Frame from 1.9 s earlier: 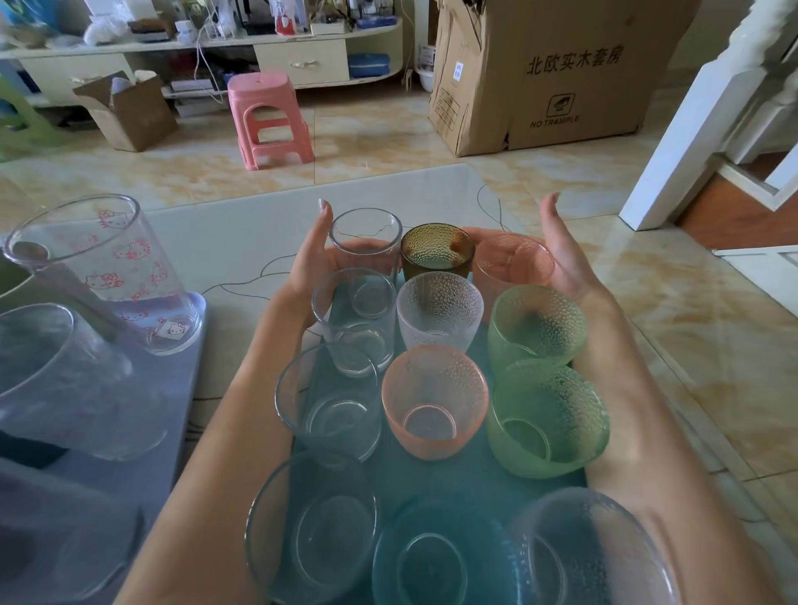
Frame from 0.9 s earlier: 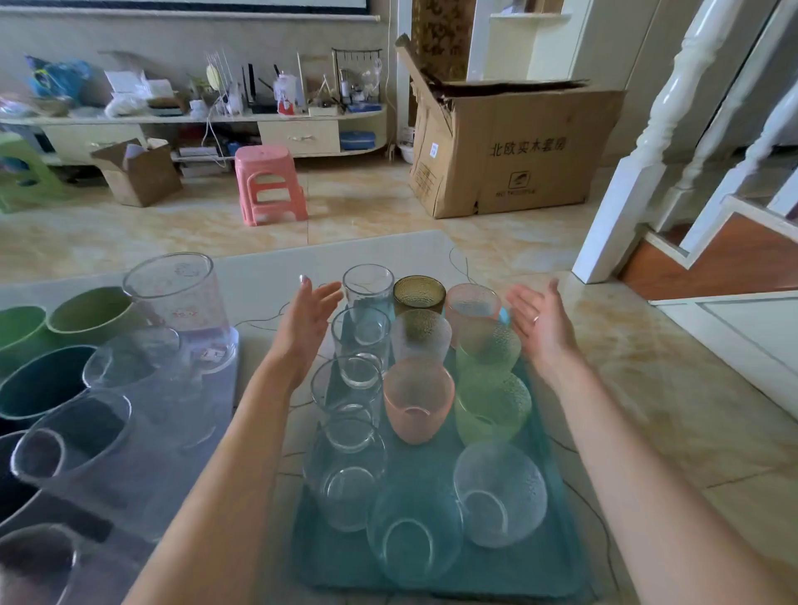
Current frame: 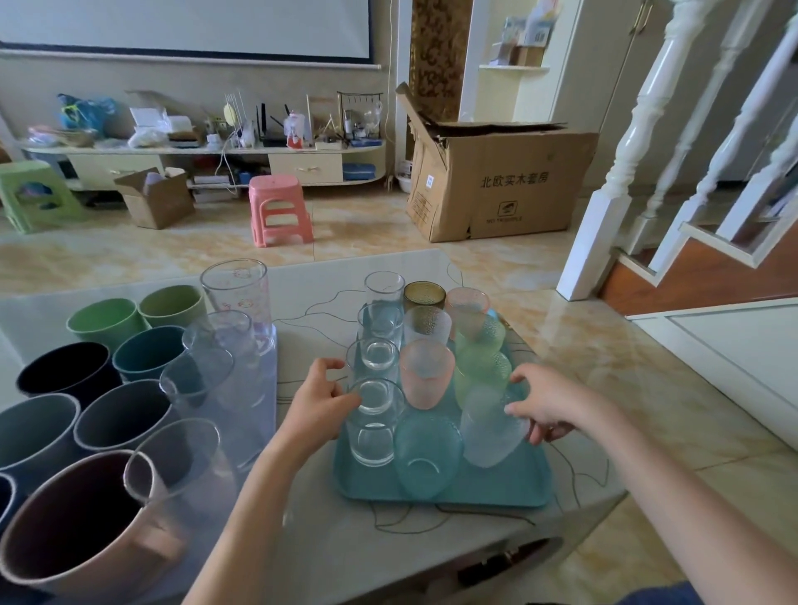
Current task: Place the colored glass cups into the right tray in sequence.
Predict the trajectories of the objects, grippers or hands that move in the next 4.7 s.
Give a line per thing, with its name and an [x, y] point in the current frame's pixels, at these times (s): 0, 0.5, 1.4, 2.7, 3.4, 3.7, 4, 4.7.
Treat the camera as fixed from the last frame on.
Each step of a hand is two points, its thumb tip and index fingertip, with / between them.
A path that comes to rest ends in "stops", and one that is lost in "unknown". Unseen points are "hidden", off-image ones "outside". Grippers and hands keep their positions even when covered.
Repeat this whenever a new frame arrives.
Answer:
frosted white glass cup: [493, 427] [492, 428] [492, 428] [492, 428] [492, 428] [492, 428] [495, 430] [508, 389]
teal glass cup: [428, 454] [428, 454] [428, 454] [428, 454] [434, 427] [452, 399] stops
green textured glass cup: [481, 374] [481, 374] [481, 374] [476, 377] [476, 352] [475, 342] stops
left hand: [356, 395]/[348, 364] [333, 372]/[339, 376] [333, 385]/[343, 402] [345, 395]/[354, 397] [335, 386]/[354, 402] [334, 387]/[355, 401] [334, 386]/[354, 402] [330, 398]/[338, 403]
right hand: [505, 403]/[506, 377] [509, 301]/[477, 290] [504, 332]/[494, 326] [451, 380]/[448, 352] [421, 385]/[431, 385] [463, 372]/[491, 364] [473, 437]/[505, 393] [526, 387]/[552, 410]

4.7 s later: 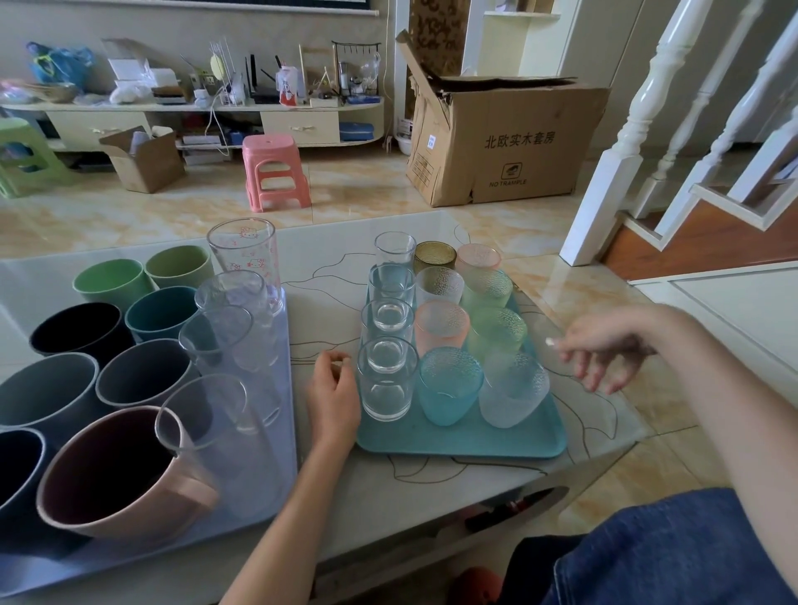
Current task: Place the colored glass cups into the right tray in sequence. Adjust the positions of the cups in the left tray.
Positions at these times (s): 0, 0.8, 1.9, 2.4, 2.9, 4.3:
teal plastic tray: [455, 365] [452, 343] [469, 327] stops
lavender plastic tray: [160, 412] [160, 412] [160, 412] [160, 412] [195, 424] [242, 411]
left hand: [345, 358]/[354, 363] [380, 371]/[381, 365] [228, 269]/[228, 257] outside [46, 476]/[63, 448] [49, 384]/[82, 413]
right hand: [542, 346]/[566, 368] [548, 341]/[550, 358] [354, 374]/[351, 407] [272, 427]/[296, 448] [282, 426]/[302, 429] [332, 325]/[328, 329]

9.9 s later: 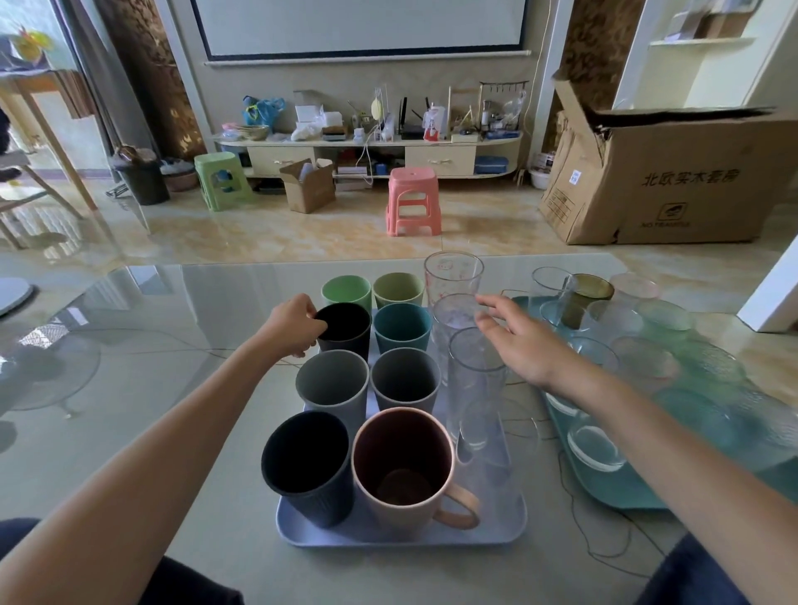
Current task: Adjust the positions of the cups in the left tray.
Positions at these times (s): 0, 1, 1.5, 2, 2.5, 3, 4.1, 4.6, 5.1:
left hand: [316, 323]/[316, 318] [300, 375]/[303, 389] [317, 374]/[300, 389] [312, 402]/[280, 429] [294, 424]/[274, 440] [297, 420]/[268, 446] [317, 395]/[281, 425] [315, 382]/[284, 418] [304, 347]/[295, 381]
right hand: [473, 310]/[471, 291] [397, 377]/[391, 381] [371, 448]/[385, 435] [363, 469]/[398, 471] [360, 481]/[387, 479] [399, 363]/[403, 356] [457, 387]/[462, 324] [455, 371]/[467, 322] [502, 306]/[491, 296]

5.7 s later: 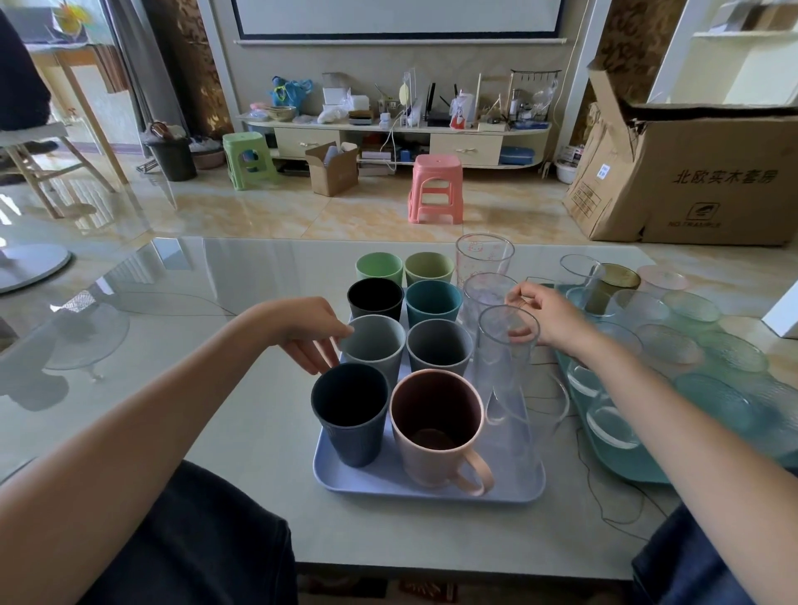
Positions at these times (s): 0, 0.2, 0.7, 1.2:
left hand: [352, 331]/[343, 349] [352, 331]/[344, 348] [324, 335]/[319, 366] [323, 401]/[319, 407]
right hand: [506, 311]/[504, 306] [503, 314]/[501, 306] [558, 342]/[563, 360] [533, 448]/[547, 471]

